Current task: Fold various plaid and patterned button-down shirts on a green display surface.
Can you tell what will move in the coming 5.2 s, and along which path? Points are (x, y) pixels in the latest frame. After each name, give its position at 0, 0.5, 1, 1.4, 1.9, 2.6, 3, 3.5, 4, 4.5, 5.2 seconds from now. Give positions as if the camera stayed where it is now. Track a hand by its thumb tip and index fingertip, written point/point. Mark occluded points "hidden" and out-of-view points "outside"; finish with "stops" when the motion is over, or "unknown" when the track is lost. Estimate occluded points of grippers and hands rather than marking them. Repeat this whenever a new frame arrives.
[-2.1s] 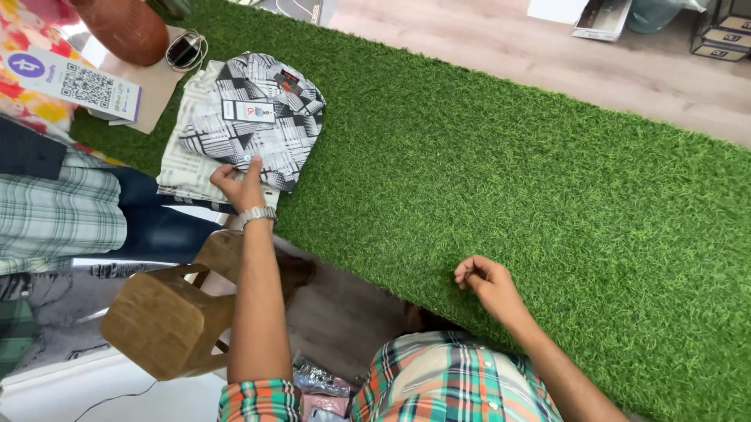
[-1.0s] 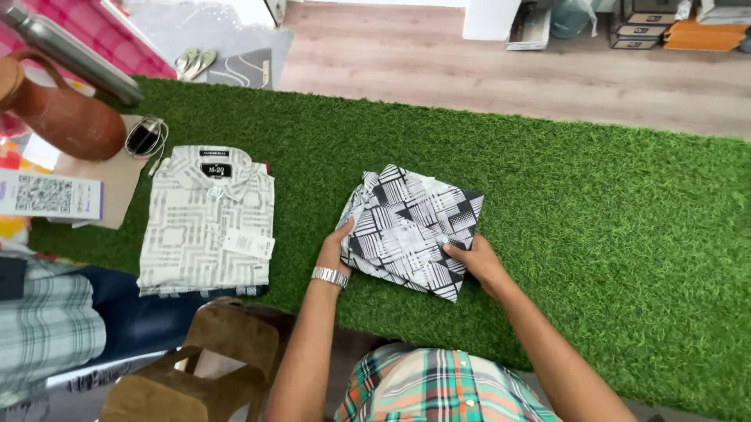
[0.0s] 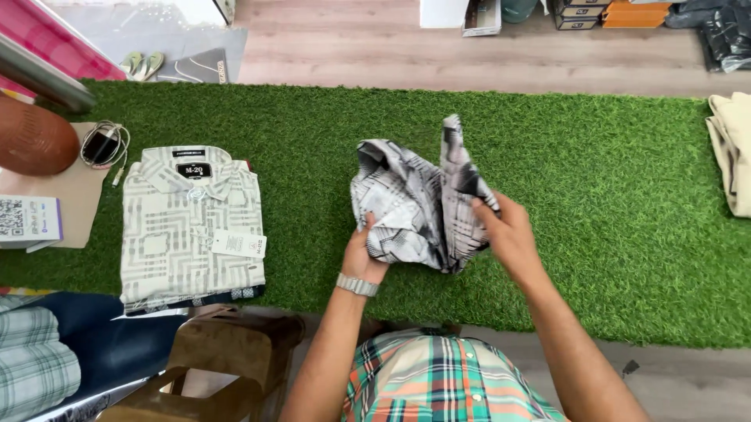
black and white geometric print shirt: (420, 206) (447, 229) (439, 226) (479, 237) (480, 240) (476, 230) (484, 207) (481, 213) (484, 164) (482, 174) (482, 196)
left hand: (368, 215)/(386, 208) (341, 242)/(347, 240) (323, 228)/(331, 225) (312, 237)/(300, 244) (410, 226)/(389, 196) (355, 102)/(361, 109) (400, 173)/(380, 138) (402, 269)/(394, 214) (389, 186)/(401, 173) (313, 265)/(342, 245) (329, 341)/(310, 363)
right hand: (477, 206)/(471, 208) (551, 232)/(554, 226) (504, 217)/(508, 216) (666, 235)/(684, 223) (616, 242)/(631, 253) (663, 218)/(655, 219) (598, 210)/(596, 210) (588, 245)/(605, 255) (633, 172)/(604, 185) (605, 238)/(601, 221) (627, 304)/(606, 275)

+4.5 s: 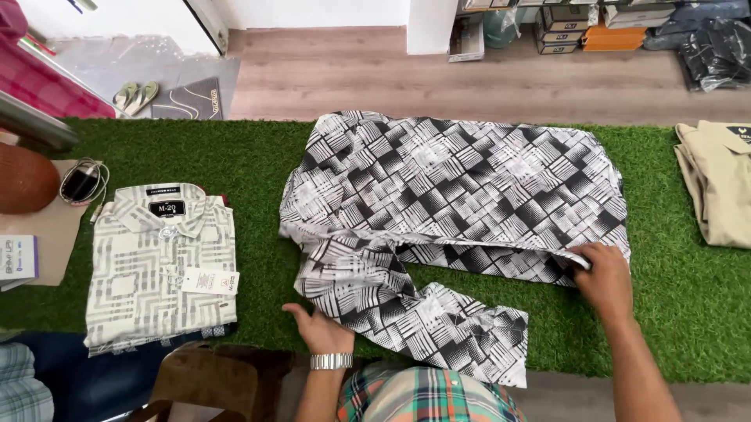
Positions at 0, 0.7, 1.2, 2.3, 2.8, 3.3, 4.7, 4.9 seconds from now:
black and white geometric print shirt: (452, 209) (456, 228) (457, 233) (450, 240) (451, 238) (458, 231) (464, 226) (458, 237)
left hand: (284, 307)/(315, 283) (307, 382)/(288, 405) (308, 317)/(293, 322) (280, 353)/(298, 347) (304, 319)/(301, 324) (305, 317)/(306, 327) (311, 316)/(313, 320) (310, 323)/(309, 324)
right hand: (578, 269)/(573, 251) (604, 337)/(582, 306) (592, 318)/(604, 330) (592, 333)/(610, 341) (601, 324)/(608, 333) (615, 322)/(623, 326) outside (691, 133)/(695, 112)

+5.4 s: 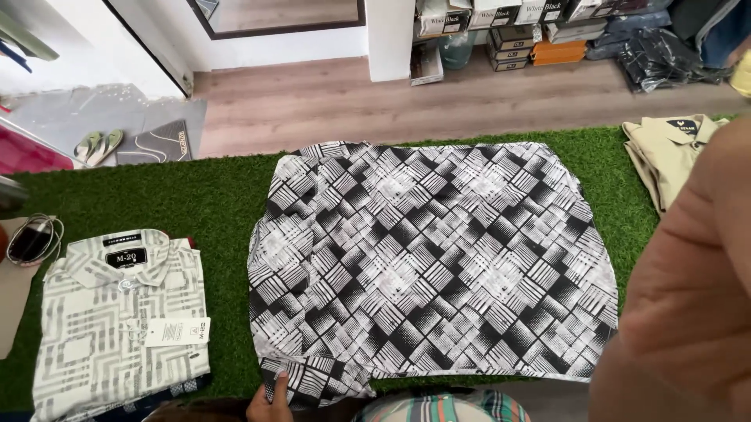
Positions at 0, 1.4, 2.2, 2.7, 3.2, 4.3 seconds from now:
black and white geometric print shirt: (429, 263) (419, 262) (415, 272) (425, 279) (425, 260) (412, 256)
left hand: (284, 375)/(286, 378) (276, 375)/(277, 376) (260, 378)/(263, 374) (273, 393)/(284, 394) (252, 316)/(264, 327) (299, 290)/(300, 286)
right hand: (612, 136)/(611, 116) outside/(679, 260) (568, 331)/(580, 341) (599, 337)/(602, 355) (610, 292)/(599, 288) (375, 353)/(379, 349)

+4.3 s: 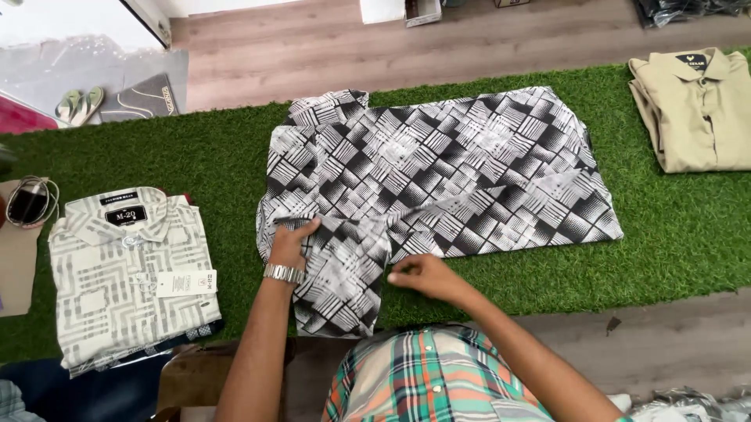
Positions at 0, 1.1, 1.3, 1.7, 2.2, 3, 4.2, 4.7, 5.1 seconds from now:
black and white geometric print shirt: (432, 185) (424, 179) (431, 179) (430, 181) (430, 181) (434, 178) (428, 180) (433, 206) (435, 205)
left hand: (319, 221)/(319, 218) (300, 215)/(315, 208) (294, 225)/(306, 219) (306, 227)/(309, 229) (302, 231)/(310, 228) (372, 201)/(360, 176) (299, 109)/(298, 119) (305, 173)/(293, 198) (308, 201)/(332, 184)
right hand: (396, 279)/(398, 276) (473, 184)/(487, 174) (496, 169)/(504, 167) (517, 209)/(526, 197) (526, 171)/(527, 155) (415, 193)/(421, 166) (517, 121)/(514, 115) (545, 218)/(536, 199) (416, 151)/(397, 167)

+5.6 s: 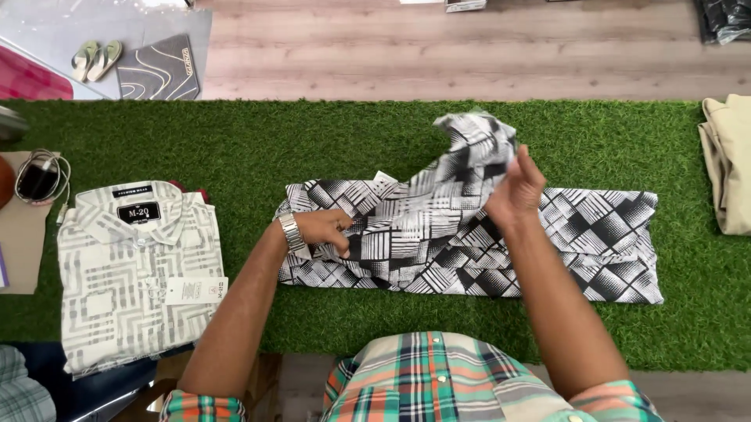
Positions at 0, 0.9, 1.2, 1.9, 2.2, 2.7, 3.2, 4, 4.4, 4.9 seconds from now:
black and white geometric print shirt: (464, 234) (468, 241) (464, 238) (463, 240) (457, 242) (408, 241) (406, 241) (506, 263) (479, 250) (485, 252)
left hand: (345, 253)/(333, 237) (391, 231)/(391, 210) (404, 267)/(379, 197) (403, 265)/(376, 195) (452, 245)/(447, 225) (453, 237)/(446, 237) (471, 242)/(439, 203) (510, 280)/(510, 256) (434, 253)/(428, 220) (453, 251)/(432, 219)
right hand: (514, 153)/(491, 136) (540, 235)/(568, 218) (455, 227)/(472, 195) (607, 233)/(663, 245) (589, 230)/(602, 225) (496, 224)/(514, 200) (513, 224)/(540, 204) (553, 289)/(570, 275) (498, 257)/(517, 219) (528, 255)/(535, 242)

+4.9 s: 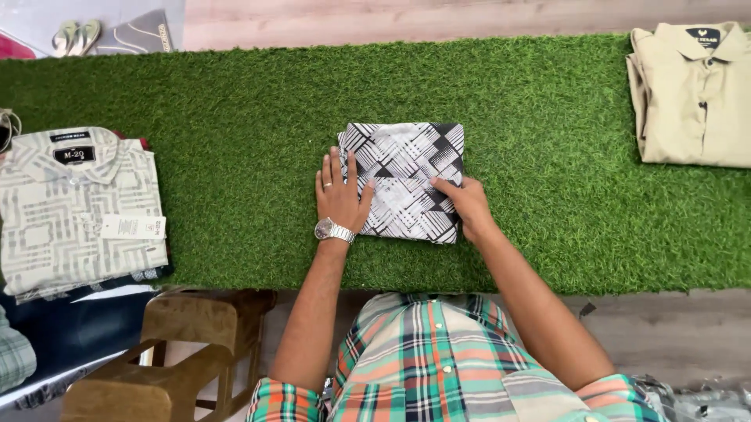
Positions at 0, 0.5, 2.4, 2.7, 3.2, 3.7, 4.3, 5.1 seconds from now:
black and white geometric print shirt: (400, 182) (487, 144) hidden hidden hidden hidden hidden hidden
cream shirt with grey line pattern: (82, 211) (82, 211) (82, 211) (82, 211) (84, 201) (85, 204) (298, 183) (287, 183)
left hand: (372, 182)/(351, 152) (376, 146)/(416, 142) (548, 216)/(545, 212) (458, 214)/(463, 212) (158, 242)/(122, 261) (89, 243)/(67, 240) (249, 204)/(225, 195) (238, 204)/(255, 188)
right hand: (436, 180)/(449, 171) (487, 238)/(481, 226) unknown

